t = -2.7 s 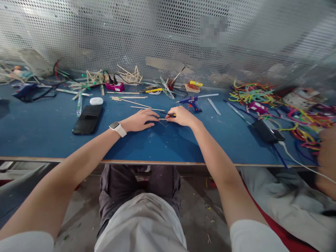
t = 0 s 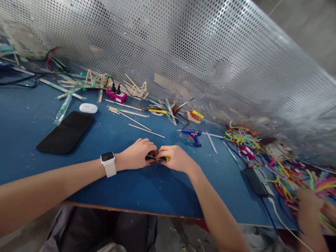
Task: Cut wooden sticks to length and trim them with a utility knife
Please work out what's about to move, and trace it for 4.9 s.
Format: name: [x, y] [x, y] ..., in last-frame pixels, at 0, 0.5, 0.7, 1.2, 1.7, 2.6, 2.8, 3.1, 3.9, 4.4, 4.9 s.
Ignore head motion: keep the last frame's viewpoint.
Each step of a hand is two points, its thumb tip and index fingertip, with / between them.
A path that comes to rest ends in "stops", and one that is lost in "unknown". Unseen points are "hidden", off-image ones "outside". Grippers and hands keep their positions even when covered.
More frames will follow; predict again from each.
yellow utility knife: [164, 159] [163, 162] [162, 162] [162, 161] [160, 165] stops
short wooden stick: [151, 157] [151, 156] [151, 157] [150, 158] [148, 162] stops
left hand: [154, 161]/[151, 158] [149, 154]/[153, 156] [148, 151]/[152, 155] [147, 152]/[152, 156] [147, 152]/[150, 159] [146, 158]/[151, 160] [146, 158]/[150, 161] [146, 159]/[150, 160] [146, 160]/[143, 164] stops

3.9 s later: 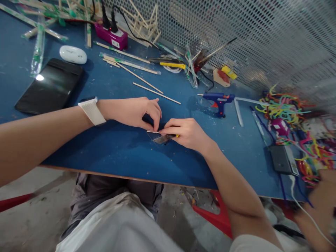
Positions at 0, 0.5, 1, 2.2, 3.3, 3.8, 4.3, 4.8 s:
yellow utility knife: [171, 137] [172, 136] [172, 136] [182, 130] [186, 119] [186, 117] [177, 120] [180, 115]
right hand: [166, 130]/[158, 134] [166, 130]/[158, 134] [167, 129]/[159, 134] [171, 125]/[168, 127] [174, 120]/[178, 121] [178, 120]/[180, 117] [172, 122]/[171, 121] [174, 118]/[167, 120]

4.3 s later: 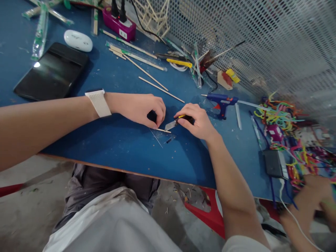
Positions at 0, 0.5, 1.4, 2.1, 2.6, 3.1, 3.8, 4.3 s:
yellow utility knife: [181, 118] [184, 114] [182, 107] [172, 104] [170, 101] [167, 100] [166, 94] [167, 91]
right hand: [176, 120]/[174, 119] [178, 117]/[170, 117] [176, 119]/[167, 120] [171, 119]/[163, 118] [163, 119]/[165, 107] [165, 100]/[167, 85] [163, 97]/[164, 73] [166, 96]/[167, 71]

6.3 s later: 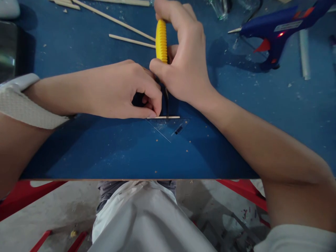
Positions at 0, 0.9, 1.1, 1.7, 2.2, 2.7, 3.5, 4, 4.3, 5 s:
right hand: [164, 67]/[149, 13] [165, 68]/[144, 16] [162, 66]/[141, 17] [161, 65]/[141, 18] [166, 59]/[149, 10] [165, 63]/[149, 10] [165, 56]/outside [167, 59]/[155, 2] [165, 61]/[153, 5] [168, 62]/[152, 11]

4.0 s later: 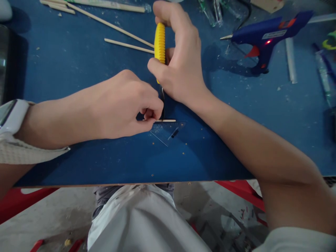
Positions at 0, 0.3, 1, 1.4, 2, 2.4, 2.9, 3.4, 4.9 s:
yellow utility knife: [160, 54] [160, 54] [160, 54] [160, 53] [158, 53] [159, 55] [160, 60] [167, 34] [211, 105]
short wooden stick: [162, 120] [162, 121] [162, 120] [161, 120] [162, 122] [162, 122] [161, 122] [161, 122] [158, 130]
clear plastic triangle ruler: [167, 131] [167, 131] [167, 131] [167, 131] [167, 131] [167, 131] [167, 131] [167, 131] [198, 103]
left hand: [155, 111]/[150, 123] [153, 111]/[150, 123] [154, 112]/[149, 125] [156, 114]/[149, 124] [154, 113]/[151, 125] [154, 114]/[150, 124] [153, 114]/[150, 122] [153, 114]/[148, 122] [150, 116]/[148, 120]
right hand: [162, 62]/[149, 8] [161, 65]/[148, 11] [163, 66]/[147, 16] [158, 70]/[143, 15] [158, 59]/[144, 9] [164, 61]/[151, 9] [162, 64]/outside [166, 45]/outside [211, 125]/[200, 102]

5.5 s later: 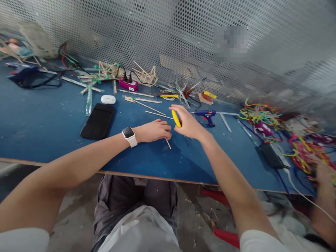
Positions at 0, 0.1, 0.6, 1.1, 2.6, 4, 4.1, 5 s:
yellow utility knife: [177, 120] [173, 124] [170, 124] stops
left hand: [166, 138]/[165, 141] [166, 137]/[165, 140] [130, 113]/[132, 103] [115, 117]/[103, 95] [95, 125]/[90, 96] stops
right hand: [177, 126]/[168, 110] [173, 129]/[164, 118] [168, 129]/[161, 126] [167, 128]/[160, 124] stops

